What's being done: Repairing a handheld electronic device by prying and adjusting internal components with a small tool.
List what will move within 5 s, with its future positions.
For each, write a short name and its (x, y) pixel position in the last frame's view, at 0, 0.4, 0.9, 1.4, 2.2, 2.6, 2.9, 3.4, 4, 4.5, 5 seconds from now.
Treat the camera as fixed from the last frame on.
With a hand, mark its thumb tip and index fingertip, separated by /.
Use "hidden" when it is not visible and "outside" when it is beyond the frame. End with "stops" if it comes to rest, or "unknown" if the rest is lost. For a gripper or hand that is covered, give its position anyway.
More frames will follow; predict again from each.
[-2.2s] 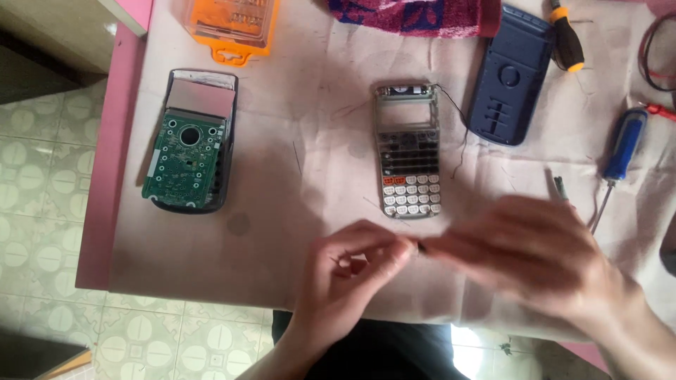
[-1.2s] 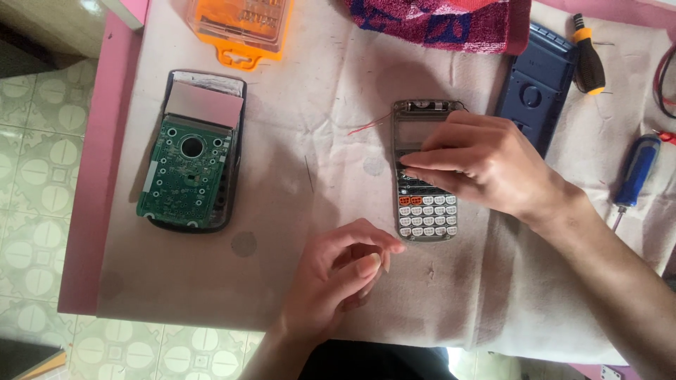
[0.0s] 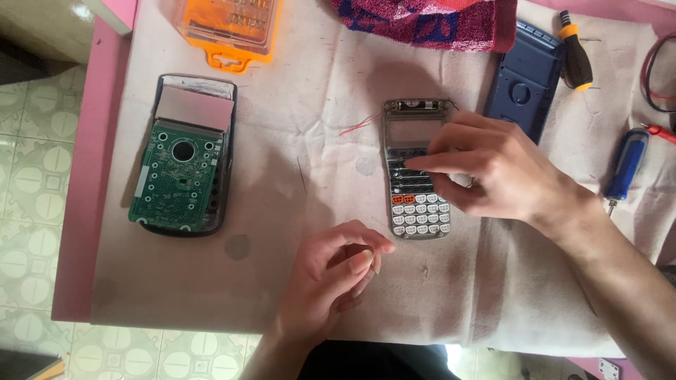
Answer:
pink cleaning pen tool: (584, 239) (584, 239) (584, 239) (584, 239) (584, 239) (584, 239) (584, 239) (610, 278) outside outside outside
small black calculator key: hidden hidden hidden hidden (407, 162) (470, 274) (494, 334) (456, 321) outside (466, 340) (438, 297)
left hand: (369, 253)/(389, 252) (369, 255)/(390, 254) (369, 257)/(389, 255) (369, 259)/(388, 256) (371, 262)/(390, 257) (433, 280)/(450, 270) (470, 319)/(468, 342) (459, 333)/(463, 312) outside/(508, 371) outside outside/(457, 375)
right hand: (430, 170)/(409, 165) (414, 173)/(406, 166) (410, 164)/(413, 159) (410, 164)/(411, 161) (414, 166)/(417, 159) (473, 290)/(484, 272) (536, 379)/(540, 348) (595, 282)/(626, 267) outside outside outside/(449, 374)

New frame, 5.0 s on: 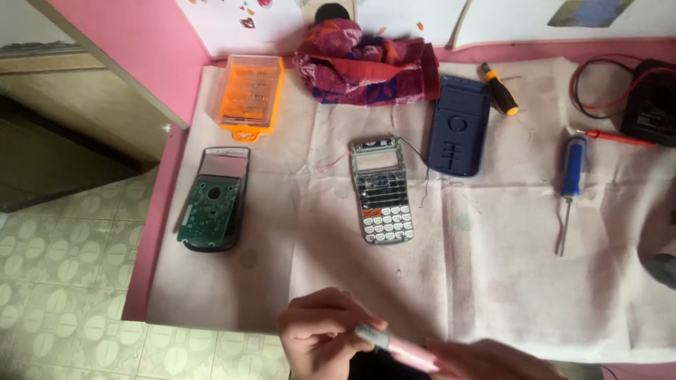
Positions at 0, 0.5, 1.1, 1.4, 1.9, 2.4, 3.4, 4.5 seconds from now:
pink cleaning pen tool: (412, 354) (531, 238) (521, 259) stops
small black calculator key: (371, 266) (358, 246) (403, 263) (401, 266) (389, 261) (379, 230) (368, 184) hidden
left hand: (377, 328)/(377, 315) (351, 250)/(377, 246) (398, 262)/(410, 293) (399, 268)/(403, 281) (388, 261)/(392, 265) (378, 230)/(382, 241) (326, 205)/(342, 207) (332, 206)/(345, 208)
right hand: (447, 370)/(419, 361) (544, 250)/(549, 237) (412, 276)/(410, 254) (408, 274)/(406, 262) (397, 269)/(390, 254) (381, 239)/(373, 225) (375, 192)/(369, 183) (413, 182)/(398, 183)

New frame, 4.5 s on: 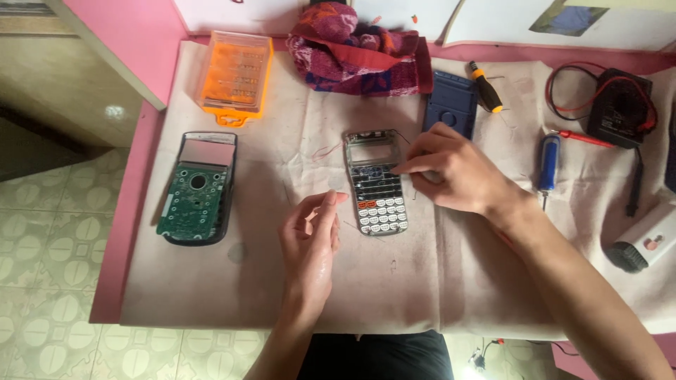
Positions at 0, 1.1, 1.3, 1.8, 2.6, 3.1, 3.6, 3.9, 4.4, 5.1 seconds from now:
small black calculator key: hidden hidden hidden hidden hidden hidden hidden (390, 177) (421, 261) (405, 270)
left hand: (333, 196)/(345, 198) (333, 197)/(343, 197) (334, 197)/(345, 198) (335, 197)/(347, 198) (337, 197)/(347, 198) (334, 199)/(344, 197) (334, 198)/(345, 197) (337, 199)/(348, 196) (416, 261)/(443, 268) (402, 275)/(406, 260)
right hand: (412, 174)/(397, 174) (391, 174)/(393, 175) (388, 177)/(391, 178) (387, 176)/(388, 173) (389, 175)/(393, 174) (388, 171)/(393, 172) (388, 171)/(394, 173) (397, 179)/(397, 178) (437, 277)/(431, 256) (527, 253)/(534, 240)

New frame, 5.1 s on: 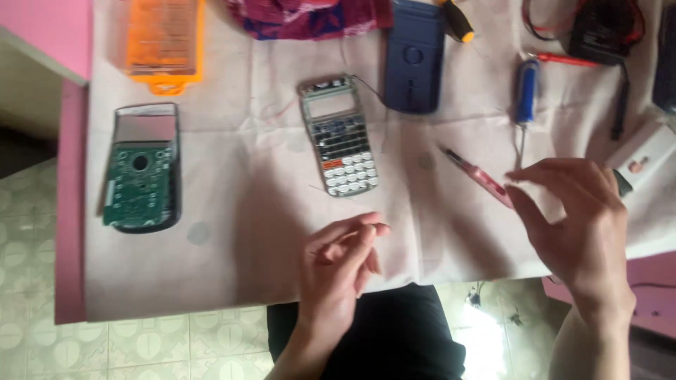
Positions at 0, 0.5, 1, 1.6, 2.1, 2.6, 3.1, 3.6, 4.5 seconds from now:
pink cleaning pen tool: (490, 185) (504, 190) (439, 234) (402, 282) (497, 171) (505, 179) stops
small black calculator key: (375, 226) (379, 235) (375, 229) (366, 245) (354, 232) hidden hidden hidden (347, 125)
left hand: (372, 231)/(377, 215) (387, 245)/(384, 229) (375, 230)/(383, 227) (374, 254)/(376, 247) (346, 233)/(363, 229) (404, 270)/(399, 271) (409, 278)/(398, 279) (408, 269)/(394, 264) (237, 193)/(307, 208)
right hand: (504, 191)/(510, 175) (487, 194)/(503, 180) (463, 255)/(419, 241) (416, 294)/(388, 306) (504, 187)/(495, 174) (416, 284)/(410, 253) (422, 287)/(414, 267) (410, 271)/(400, 251) (352, 130)/(345, 121)

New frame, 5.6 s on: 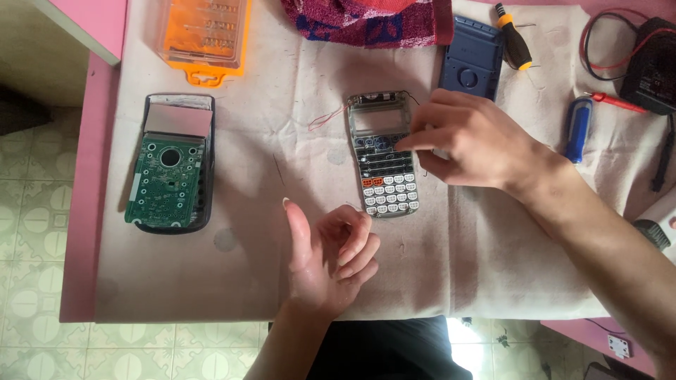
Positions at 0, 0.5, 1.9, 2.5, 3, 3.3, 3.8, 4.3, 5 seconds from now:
left hand: (289, 207)/(355, 238) (309, 202)/(361, 231) (357, 232)/(361, 197) (328, 218)/(339, 199) (329, 218)/(341, 199) (332, 217)/(343, 198) (334, 218)/(341, 200) stops
right hand: (420, 148)/(398, 147) (426, 158)/(399, 147) (419, 155)/(408, 147) (411, 149)/(408, 149) (412, 146)/(414, 145) (412, 149)/(412, 146) (411, 148)/(409, 147) (414, 153)/(408, 150) (407, 147)/(403, 148)

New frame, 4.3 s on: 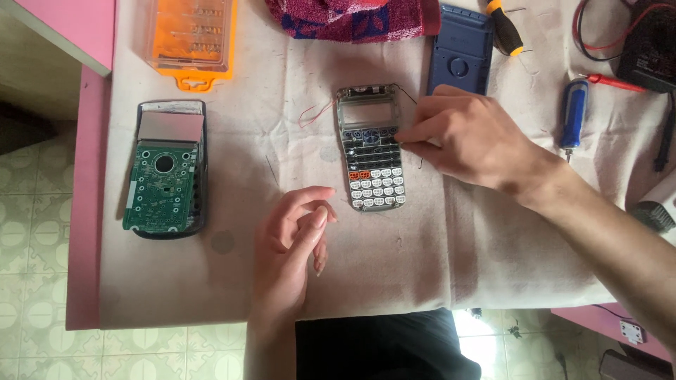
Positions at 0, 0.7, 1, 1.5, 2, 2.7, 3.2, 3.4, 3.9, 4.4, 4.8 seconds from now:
pink cleaning pen tool: hidden hidden hidden (540, 195) (540, 195) (540, 195) (540, 195) (540, 195) (540, 195) (540, 195) (552, 210)
small black calculator key: hidden hidden hidden hidden hidden hidden hidden hidden (433, 153) (451, 209) (413, 230)
left hand: (323, 212)/(332, 196) (326, 210)/(335, 194) (321, 215)/(327, 191) (306, 206)/(316, 181) (303, 202)/(313, 178) (312, 206)/(319, 181) (395, 175)/(381, 149) (397, 174)/(386, 149) (408, 181)/(413, 153) (452, 219)/(451, 197) (411, 234)/(414, 230)
right hand: (403, 145)/(398, 143) (397, 140)/(394, 141) (395, 140)/(400, 140) (393, 139)/(405, 140) (391, 140)/(400, 139) (405, 144)/(417, 156) (413, 162)/(416, 157) (414, 163)/(417, 158) (434, 159)/(431, 173) (446, 213)/(424, 220) (534, 219)/(556, 202)

